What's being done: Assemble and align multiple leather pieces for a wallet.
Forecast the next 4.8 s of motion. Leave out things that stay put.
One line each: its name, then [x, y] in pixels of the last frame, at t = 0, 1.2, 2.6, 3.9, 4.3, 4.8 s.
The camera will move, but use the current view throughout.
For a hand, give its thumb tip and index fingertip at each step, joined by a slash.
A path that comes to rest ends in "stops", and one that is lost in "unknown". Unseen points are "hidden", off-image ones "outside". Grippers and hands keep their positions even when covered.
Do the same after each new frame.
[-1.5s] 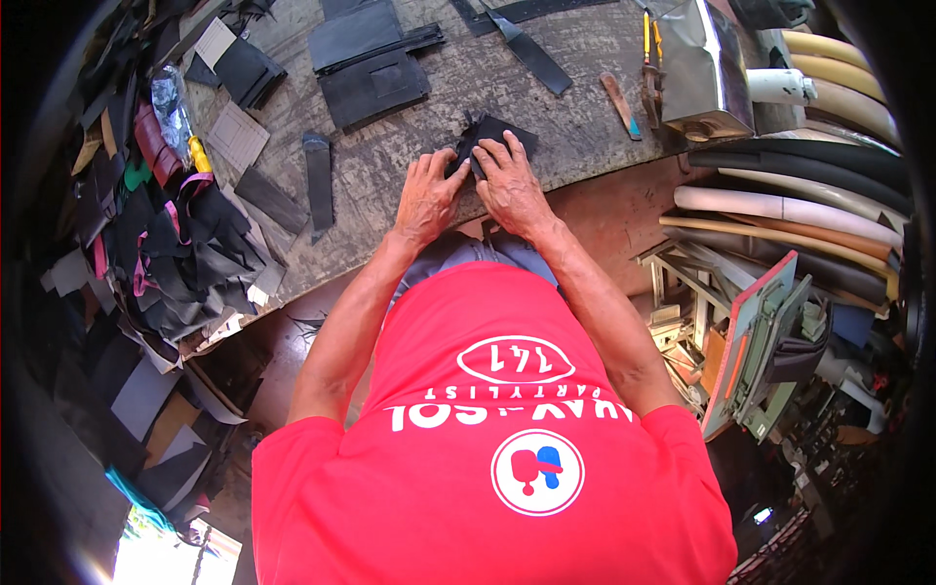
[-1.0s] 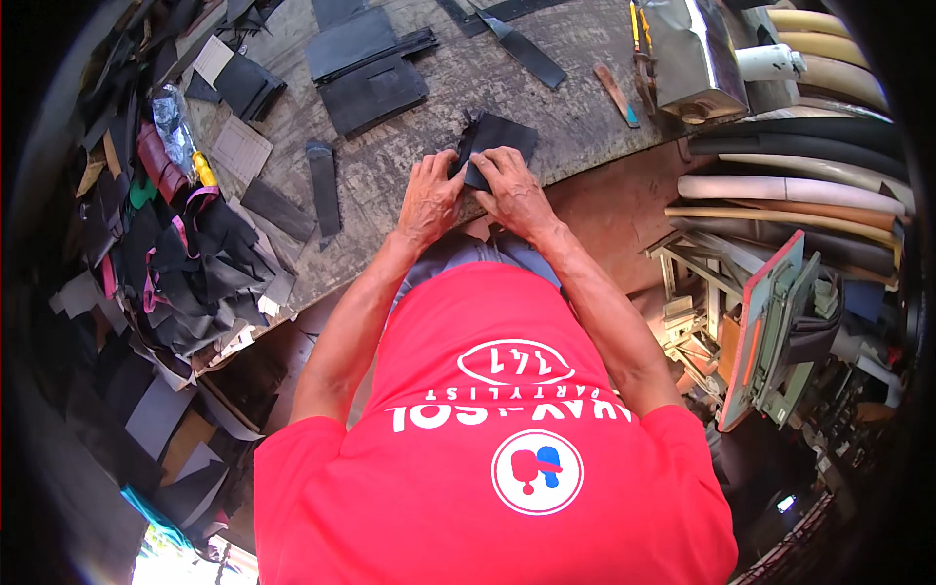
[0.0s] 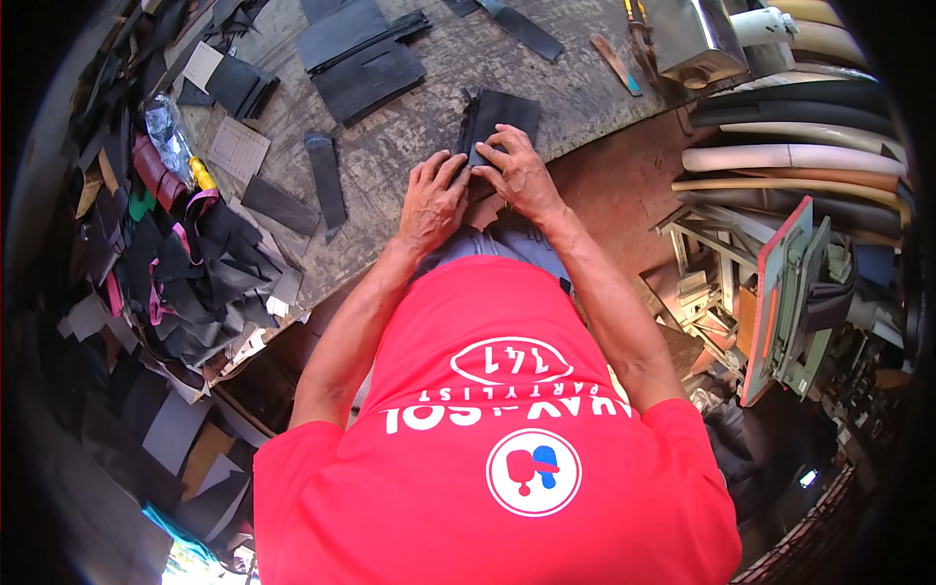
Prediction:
black leather wallet panel with center zipper strip: [491, 135] [487, 139] [493, 141] [495, 143] [478, 89] [465, 144]
left hand: [463, 193]/[471, 166] [459, 210]/[470, 183] [475, 204]/[472, 170] [476, 133]/[462, 112] [451, 113]/[442, 111] [438, 188]/[415, 197]
right hand: [479, 169]/[479, 146] [476, 175]/[483, 160] [481, 152]/[488, 109] [481, 107]/[486, 96] [522, 93]/[522, 66] [356, 7]/outside

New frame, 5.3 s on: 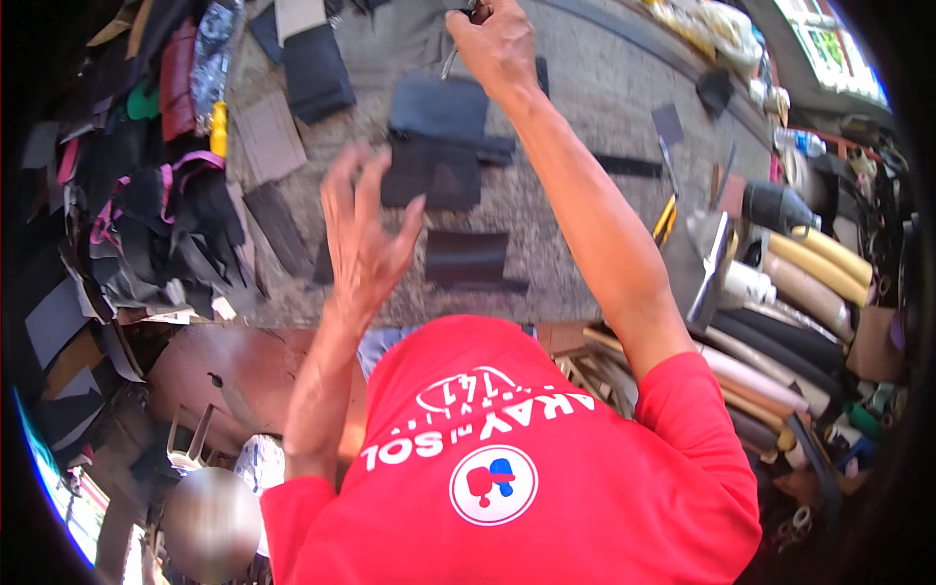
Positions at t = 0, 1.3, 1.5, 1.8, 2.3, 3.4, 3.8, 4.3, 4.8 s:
black leather wallet panel with center zipper strip: [468, 263] [457, 265] [457, 265] [457, 265] [456, 264] [459, 265] [491, 248] [495, 255] [495, 256]
left hand: [412, 203]/[391, 159] [466, 283]/[463, 277] [465, 282]/[463, 275] [466, 282]/[461, 276] [466, 282]/[462, 277] [468, 275]/[464, 271] [488, 243]/[486, 235] [499, 300]/[502, 273] [497, 294]/[500, 268]
right hand: [455, 24]/[476, 22] [487, 304]/[490, 297] [486, 302]/[489, 295] [487, 301]/[489, 295] [486, 299]/[487, 295] [505, 306]/[509, 277] [504, 300]/[513, 261] [528, 275]/[522, 256] [532, 267]/[529, 251]

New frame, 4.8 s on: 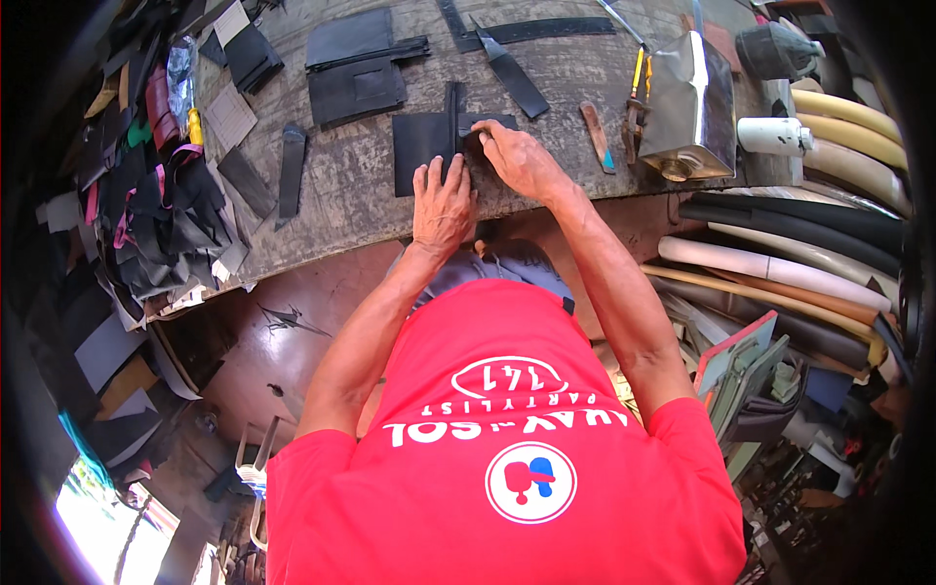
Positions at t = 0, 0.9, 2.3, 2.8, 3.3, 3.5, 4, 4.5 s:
left hand: [474, 194]/[465, 163] [472, 204]/[457, 179] [458, 206]/[463, 184] [461, 204]/[463, 184] [458, 208]/[463, 190] stops
right hand: [485, 141]/[481, 130] [475, 168]/[473, 155] [478, 180]/[471, 167] stops

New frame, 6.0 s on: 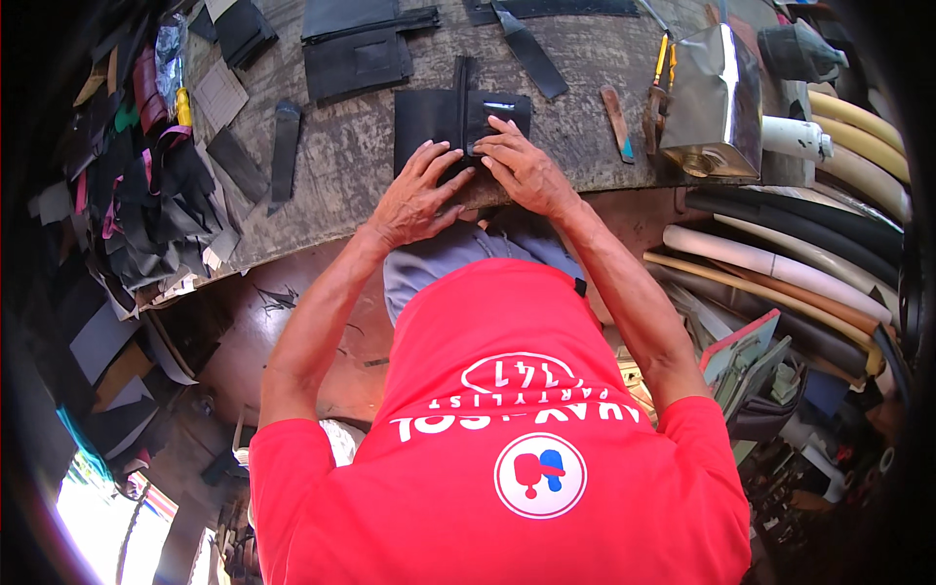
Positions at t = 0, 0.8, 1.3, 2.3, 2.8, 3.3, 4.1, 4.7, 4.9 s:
left hand: [457, 210]/[473, 170] [446, 214]/[468, 178] [441, 209]/[470, 176] [446, 211]/[471, 184] [448, 214]/[472, 187] [436, 205]/[457, 175] [446, 185]/[456, 155] [452, 161]/[459, 116] [461, 170]/[469, 119]
right hand: [490, 161]/[480, 151] [488, 178]/[476, 155] [489, 168]/[475, 158] [495, 181]/[473, 164] [495, 185]/[473, 169] [488, 203]/[475, 172] [484, 182]/[474, 150] [467, 167]/[471, 111] [479, 174]/[483, 116]

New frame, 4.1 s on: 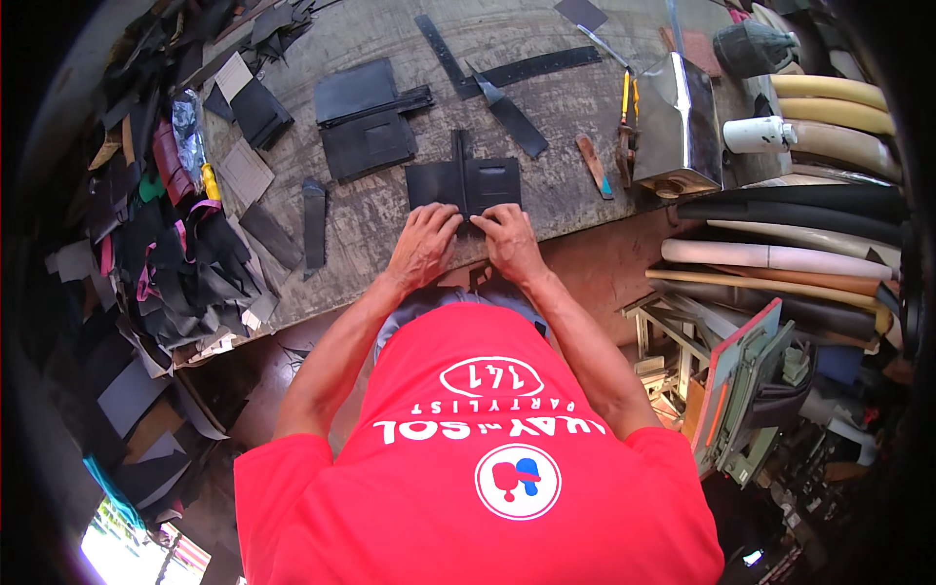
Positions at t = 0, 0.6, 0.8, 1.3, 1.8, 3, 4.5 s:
left hand: [455, 241]/[460, 214] [457, 219]/[458, 179] [466, 226]/[467, 181] [465, 226]/[464, 175] [459, 251]/[464, 215] [467, 275]/[465, 236] [460, 215]/[463, 180]
right hand: [487, 234]/[475, 208] [470, 223]/[468, 173] [482, 228]/[478, 176] [481, 222]/[476, 163] [493, 241]/[480, 208] [491, 265]/[477, 232] [478, 257]/[471, 236]

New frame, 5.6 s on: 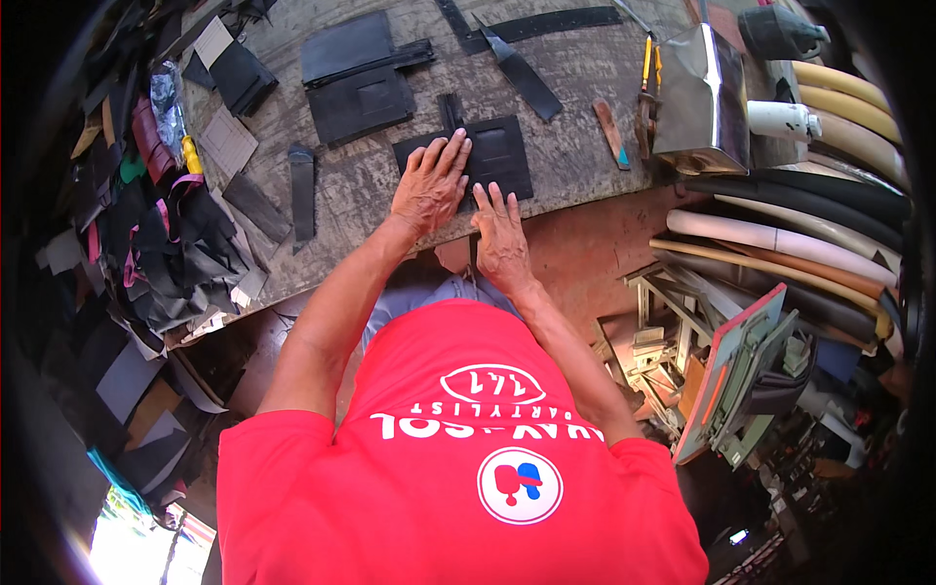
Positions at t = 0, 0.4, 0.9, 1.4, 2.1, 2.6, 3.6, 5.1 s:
black leather wallet panel with center zipper strip: [464, 165] [463, 166] [462, 166] [463, 166] [464, 165] [460, 164] [499, 158] [471, 175]
right hand: [485, 232]/[479, 223] [490, 242]/[484, 236] [490, 245]/[488, 232] [490, 246]/[487, 230] [514, 238]/[513, 230] [504, 194]/[507, 168] [445, 233]/[449, 209] [502, 241]/[495, 207]

